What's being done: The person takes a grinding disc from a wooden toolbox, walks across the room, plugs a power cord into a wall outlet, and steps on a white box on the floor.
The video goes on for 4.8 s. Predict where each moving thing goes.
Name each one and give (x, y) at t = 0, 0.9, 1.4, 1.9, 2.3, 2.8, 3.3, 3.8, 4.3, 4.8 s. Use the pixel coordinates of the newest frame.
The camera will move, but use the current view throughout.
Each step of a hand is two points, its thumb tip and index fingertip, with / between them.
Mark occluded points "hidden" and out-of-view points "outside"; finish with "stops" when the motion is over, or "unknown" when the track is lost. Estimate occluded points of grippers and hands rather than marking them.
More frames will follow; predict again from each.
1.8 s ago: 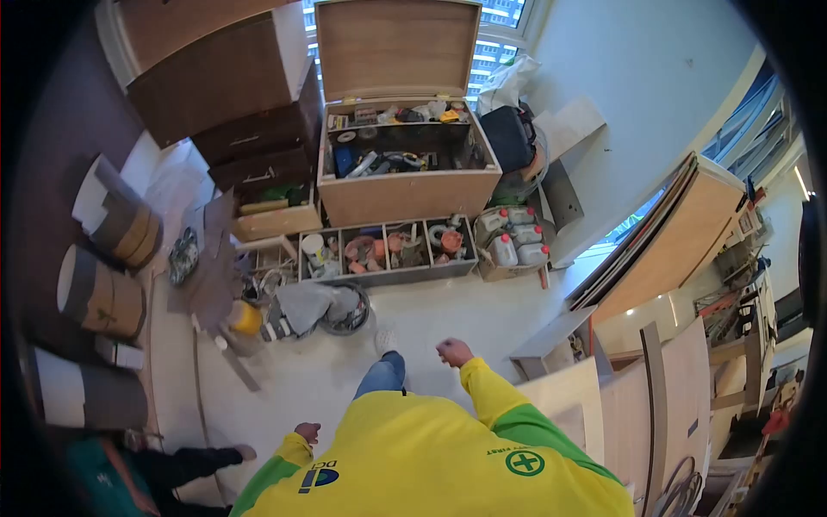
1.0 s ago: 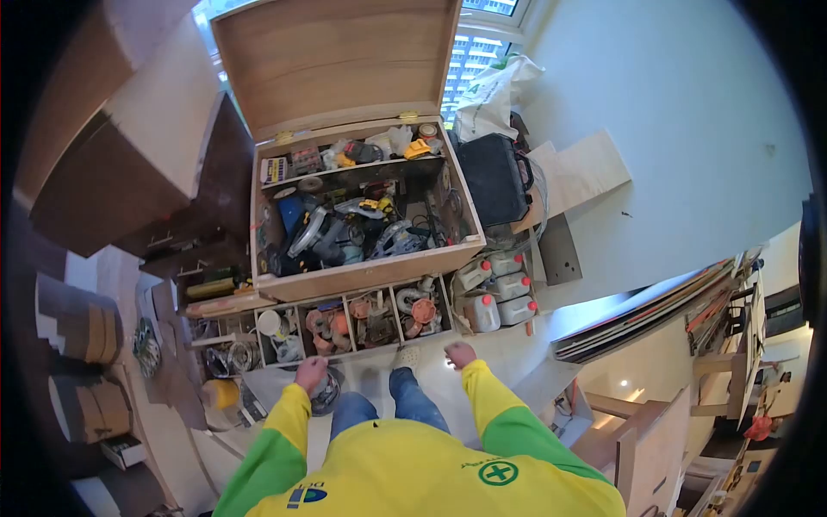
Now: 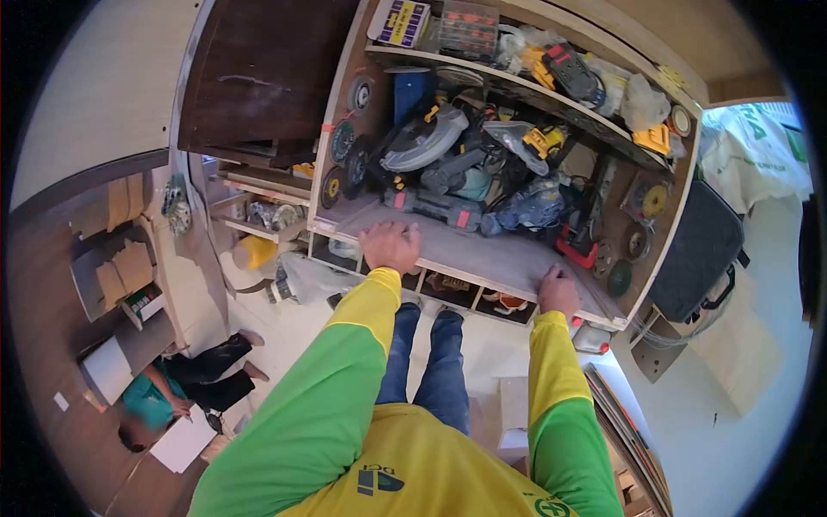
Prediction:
yellow grinding disc: (654, 200) (654, 200) (654, 200) (654, 200) (654, 200) (655, 198) (645, 203) (501, 228) (487, 244) (487, 243)
left hand: (412, 228)/(402, 231) (413, 228)/(404, 229) (422, 231)/(408, 231) (428, 235)/(421, 227) stops
right hand: (556, 265)/(560, 275) (558, 264)/(561, 274) (564, 269)/(562, 278) (564, 271)/(562, 280) (564, 270)/(565, 277) (659, 206)/(665, 210) (647, 223)/(642, 225) (516, 251)/(516, 252) (506, 253)/(504, 254) (504, 252)/(501, 254)

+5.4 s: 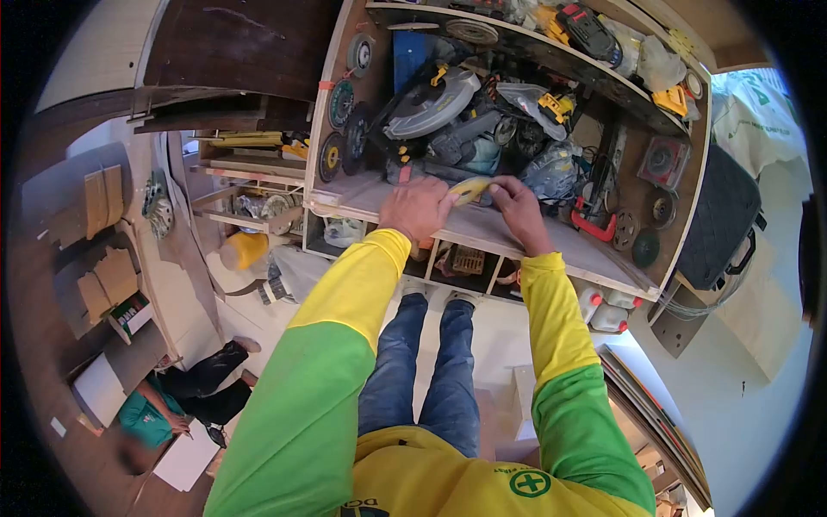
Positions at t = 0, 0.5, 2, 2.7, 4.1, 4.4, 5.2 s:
grey and black grinding disc with yellow center: (331, 156) (333, 156) (331, 150) (331, 148) (521, 172) (532, 186) (533, 202)
left hand: (454, 198)/(440, 192) (432, 222)/(426, 193) (454, 195)/(447, 185) (454, 195)/(443, 198) (452, 195)/(440, 199) (455, 197)/(442, 200) (448, 197)/(438, 197)
right hand: (490, 189)/(486, 189) (333, 173)/(354, 135) (324, 167)/(346, 128) (319, 161)/(346, 127) (542, 175)/(531, 152) (544, 194)/(536, 186) (541, 215)/(548, 201)

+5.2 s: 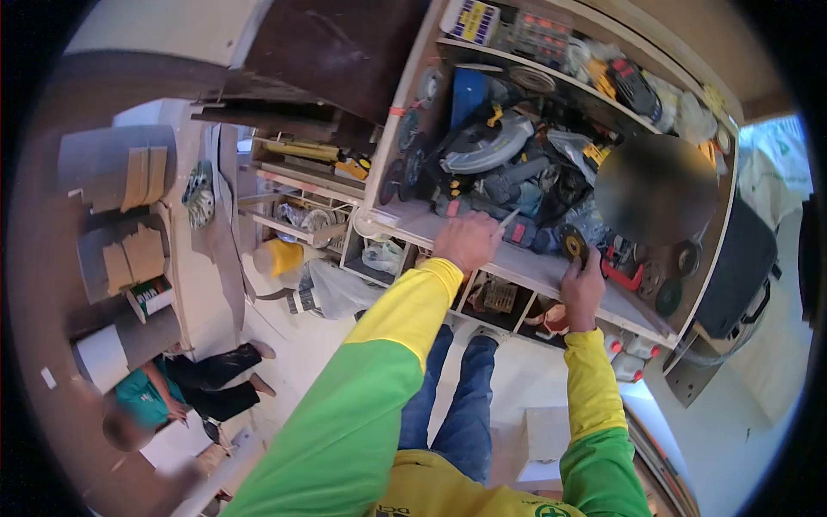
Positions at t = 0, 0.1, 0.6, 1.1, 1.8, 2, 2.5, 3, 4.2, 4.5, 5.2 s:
yellow grinding disc: (508, 220) (506, 218) hidden hidden (424, 362) (408, 438) outside (291, 509) (264, 499) (265, 487) (266, 466)
grey and black grinding disc with yellow center: (574, 246) (570, 244) (565, 246) (573, 246) (524, 395) (475, 499) outside outside (323, 513) (322, 509) (348, 504)
left hand: (500, 233)/(490, 232) (498, 232)/(489, 232) (494, 231)/(485, 231) (495, 231)/(489, 232) (409, 376)/(425, 375) (385, 451)/(409, 447) outside outside/(317, 510) (279, 514)/(285, 501) (278, 502)/(285, 489) (278, 481)/(290, 474)
right hand: (581, 258)/(588, 245) (578, 258)/(585, 244) (575, 259)/(584, 247) (580, 259)/(591, 244) (530, 407)/(539, 382) (490, 510)/(507, 476) outside outside outside/(356, 491) outside/(351, 488) (377, 516)/(381, 485)

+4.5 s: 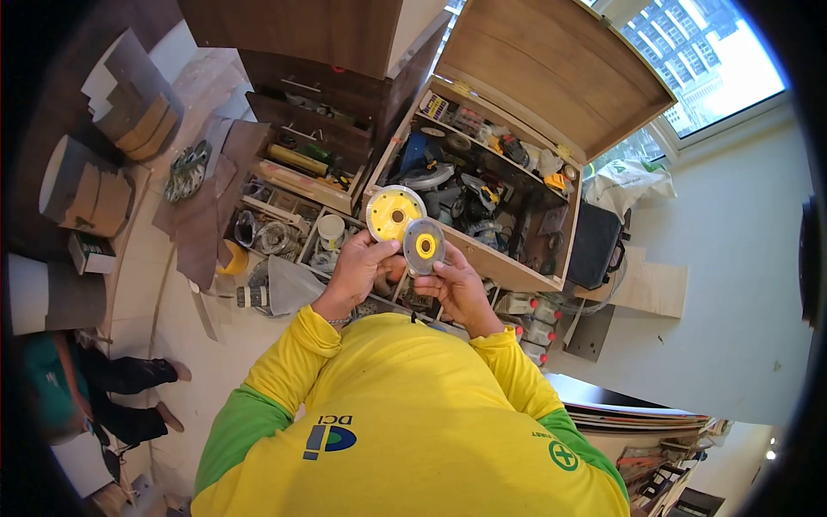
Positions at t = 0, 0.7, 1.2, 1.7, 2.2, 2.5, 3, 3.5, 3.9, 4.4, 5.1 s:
yellow grinding disc: (397, 216) (386, 218) (340, 272) (288, 352) (285, 369) (279, 374) (278, 376) (283, 365) (314, 363) (402, 333) (477, 328)
grey and black grinding disc with yellow center: (424, 246) (436, 246) (449, 258) (433, 199) (400, 180) (392, 181) (383, 189) (386, 178) stops
left hand: (394, 241)/(397, 235) (382, 243)/(388, 242) (333, 285)/(332, 292) (284, 359)/(285, 365) (280, 379)/(281, 384) (274, 384)/(273, 389) (274, 385)/(275, 391) (276, 376)/(276, 382) (306, 370)/(305, 374) (394, 338)/(387, 334) (444, 320)/(459, 321)
right hand: (439, 263)/(433, 240) (450, 261)/(447, 240) (458, 270)/(458, 266) (442, 207)/(447, 197) (411, 188)/(409, 176) (401, 186)/(400, 178) (385, 193)/(385, 193) (401, 181)/(408, 177) (466, 254)/(474, 244) (424, 327)/(410, 317) (491, 325)/(479, 326)

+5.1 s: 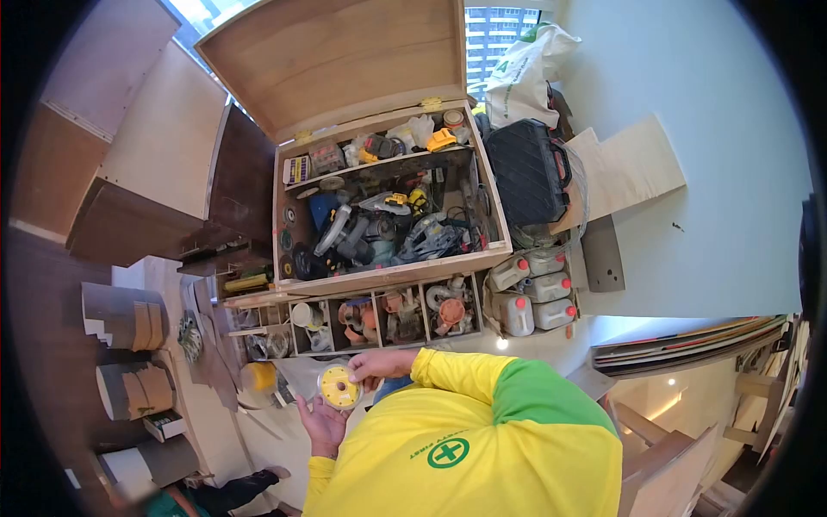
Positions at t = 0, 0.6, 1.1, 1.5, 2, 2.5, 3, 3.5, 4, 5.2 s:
yellow grinding disc: (340, 386) (350, 389) (350, 388) (356, 390) (352, 395) (342, 387) (321, 408) (353, 408) (317, 289) (334, 247)
left hand: (296, 395)/(327, 384) (301, 401)/(332, 390) (303, 400)/(332, 391) (321, 402)/(337, 394) (337, 400)/(344, 391) (332, 402)/(334, 391) (293, 395)/(306, 377) (327, 387)/(355, 374) (312, 272)/(316, 272) (342, 245)/(324, 241)
right hand: (350, 378)/(350, 380) (362, 381)/(363, 381) (362, 379)/(363, 379) (367, 381)/(368, 380) (362, 383)/(360, 382) (353, 373)/(349, 373) (347, 419)/(335, 415) (393, 274)/(396, 265) (416, 234)/(425, 246) (384, 177)/(395, 173)

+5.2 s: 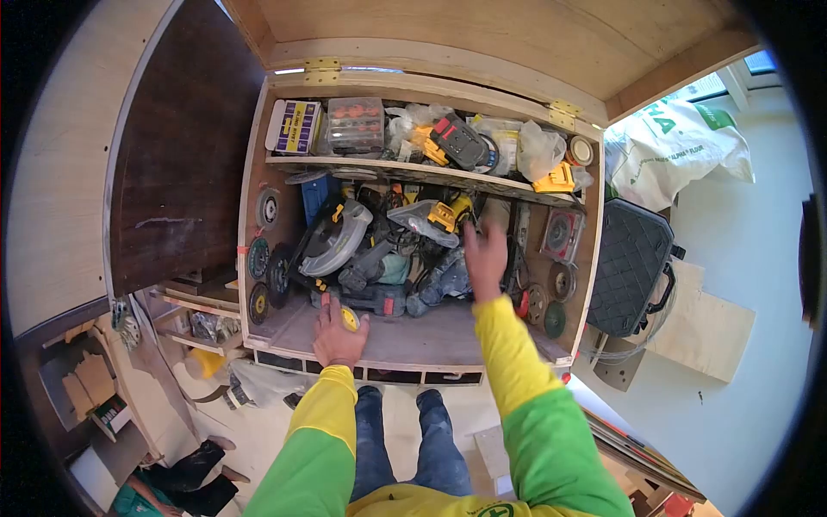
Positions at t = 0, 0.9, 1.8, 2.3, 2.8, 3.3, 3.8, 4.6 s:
black and red battery charger: (459, 141) (536, 139) (528, 150) (528, 150) (528, 150) (524, 142) (432, 150) (435, 193)
right hand: (468, 227)/(484, 221) (527, 154)/(550, 139) (423, 147)/(433, 138) (451, 132)/(459, 131) (449, 136)/(460, 125) (519, 158)/(546, 135) (432, 177)/(452, 142) (391, 513)/(388, 504)

